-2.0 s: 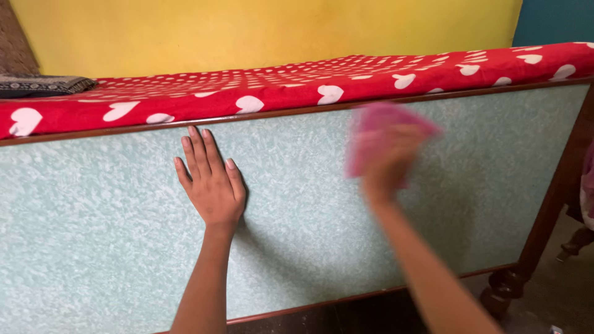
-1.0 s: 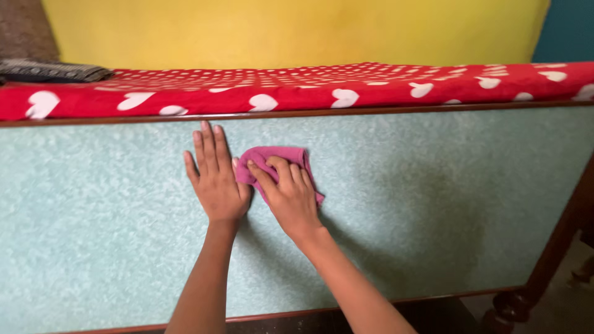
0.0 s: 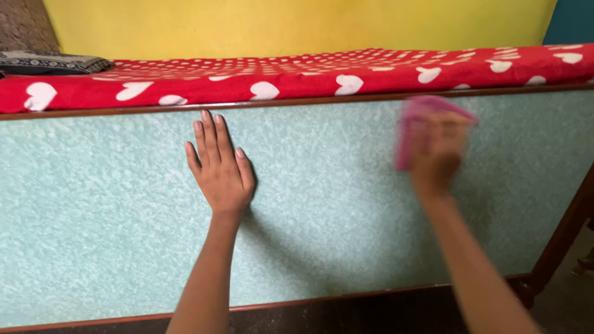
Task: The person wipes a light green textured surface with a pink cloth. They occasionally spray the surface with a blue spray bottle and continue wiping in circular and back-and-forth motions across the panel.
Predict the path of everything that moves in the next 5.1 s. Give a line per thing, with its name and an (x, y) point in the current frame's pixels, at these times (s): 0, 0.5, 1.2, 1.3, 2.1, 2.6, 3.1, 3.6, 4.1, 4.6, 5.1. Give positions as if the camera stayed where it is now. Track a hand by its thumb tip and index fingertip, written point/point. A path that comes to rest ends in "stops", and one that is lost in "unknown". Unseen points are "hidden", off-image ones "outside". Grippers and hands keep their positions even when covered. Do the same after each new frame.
pink cloth: (431, 128) (284, 162) (324, 143) (279, 150) (294, 164) (514, 141) (332, 167) (514, 134) (570, 120) (431, 158) (560, 117)
left hand: (238, 150)/(216, 119) (238, 149)/(215, 117) (238, 149)/(215, 116) (239, 148)/(217, 115) (241, 152)/(217, 118) (242, 151)/(215, 118) (240, 151)/(213, 118) (345, 155)/(337, 118) (391, 159)/(385, 122) (398, 162)/(387, 125) (402, 162)/(385, 123)
right hand: (414, 126)/(424, 121) (279, 168)/(272, 153) (318, 148)/(318, 136) (271, 156)/(264, 143) (285, 165)/(287, 154) (508, 141)/(514, 137) (326, 171)/(321, 162) (503, 131)/(513, 127) (565, 117)/(572, 112) (429, 169)/(429, 157) (497, 131)/(506, 122)

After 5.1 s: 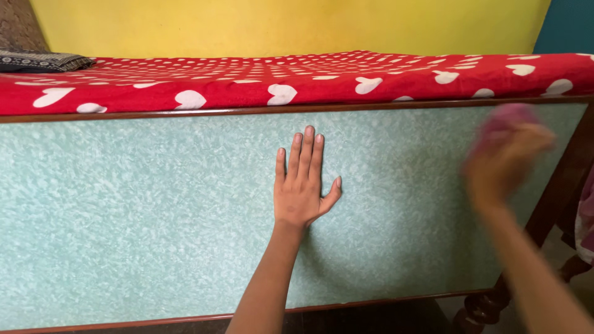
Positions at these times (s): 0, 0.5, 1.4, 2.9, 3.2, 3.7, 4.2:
pink cloth: (501, 135) (555, 138) (540, 136) (470, 140) (412, 160) (411, 151) (559, 144)
right hand: (442, 146)/(450, 137) (476, 135)/(483, 118) (529, 139)/(542, 130) (449, 145)/(459, 137) (403, 165)/(403, 153) (413, 150)/(419, 143) (569, 136)/(577, 130)

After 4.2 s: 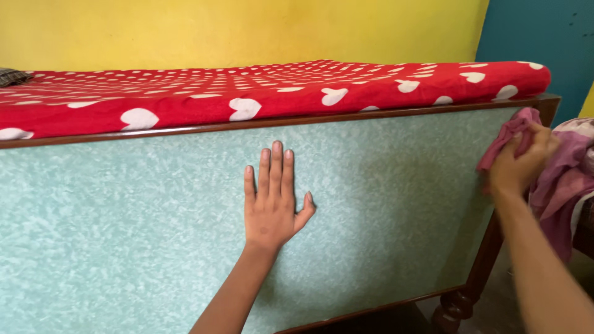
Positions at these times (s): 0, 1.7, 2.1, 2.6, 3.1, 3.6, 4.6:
pink cloth: (509, 141) (159, 197) (366, 176) (248, 201) (200, 233) (377, 226) (276, 228)
left hand: (305, 191)/(284, 151) (104, 202)/(72, 164) (103, 203)/(73, 165) (143, 237)/(117, 201) (173, 245)/(153, 213) stops
right hand: (517, 134)/(523, 128) (159, 207)/(143, 195) (367, 160)/(376, 152) (238, 207)/(247, 196) (202, 234)/(206, 224) (374, 221)/(381, 214) (270, 222)/(277, 219)

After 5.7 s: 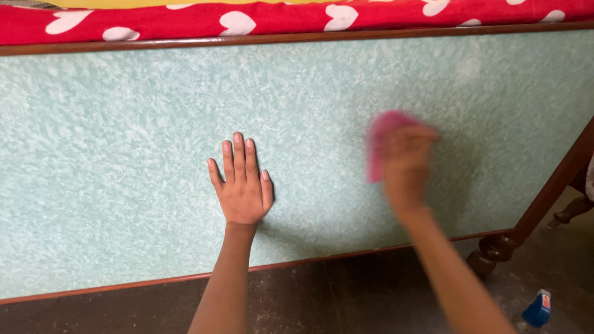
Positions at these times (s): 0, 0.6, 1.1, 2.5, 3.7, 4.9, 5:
pink cloth: (396, 141) (304, 167) (480, 132) (542, 162) (533, 93) (407, 131) (449, 110)
left hand: (261, 170)/(246, 139) (263, 169)/(248, 139) (262, 170)/(246, 139) (379, 141)/(381, 107) (377, 140)/(380, 106) (382, 145)/(380, 107) (381, 143)/(379, 106)
right hand: (388, 140)/(397, 121) (302, 181)/(283, 170) (487, 127)/(504, 112) (564, 134)/(581, 123) (538, 83)/(562, 59) (401, 155)/(386, 131) (439, 136)/(435, 111)

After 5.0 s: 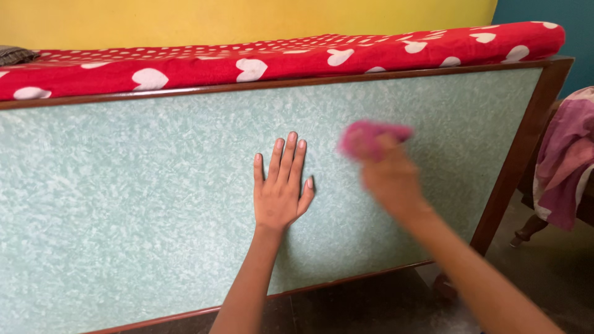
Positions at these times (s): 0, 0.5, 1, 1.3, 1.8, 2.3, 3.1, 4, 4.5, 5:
pink cloth: (373, 141) (481, 107) (433, 119) (513, 116) (362, 141) (400, 143) (349, 136) (355, 132) (203, 206) (301, 140)
left hand: (307, 176)/(300, 141) (307, 175)/(300, 142) (308, 176)/(298, 142) (308, 177)/(298, 143) (288, 182)/(274, 147) (219, 206)/(206, 175) (154, 188)/(115, 156) (118, 202)/(87, 168) (123, 199)/(81, 168) (118, 202)/(83, 168)
right hand: (367, 166)/(360, 142) (455, 131)/(486, 100) (422, 138)/(428, 115) (478, 136)/(510, 108) (370, 169)/(350, 147) (377, 170)/(385, 141) (319, 147)/(346, 120) (326, 145)/(349, 120) (213, 236)/(184, 213) (273, 163)/(286, 134)

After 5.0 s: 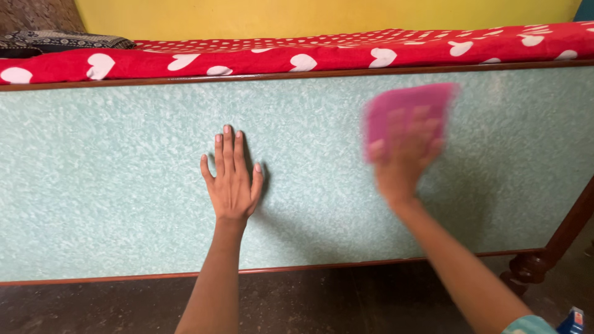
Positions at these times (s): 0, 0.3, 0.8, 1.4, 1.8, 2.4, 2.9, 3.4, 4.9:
pink cloth: (408, 122) (287, 216) (508, 122) (332, 173) (474, 131) (388, 130) (376, 142) (379, 151) (363, 198)
left hand: (256, 164)/(235, 133) (262, 158)/(239, 127) (263, 159)/(242, 128) (262, 160)/(242, 129) (261, 162)/(238, 131) (262, 161)/(239, 131) (262, 160)/(240, 130) (265, 162)/(243, 133) (302, 178)/(289, 150)
right hand: (378, 142)/(395, 117) (307, 237)/(279, 219) (472, 128)/(505, 111) (339, 199)/(323, 181) (441, 138)/(472, 121) (379, 162)/(378, 145) (366, 170)/(369, 143) (368, 183)/(364, 155) (349, 216)/(347, 195)

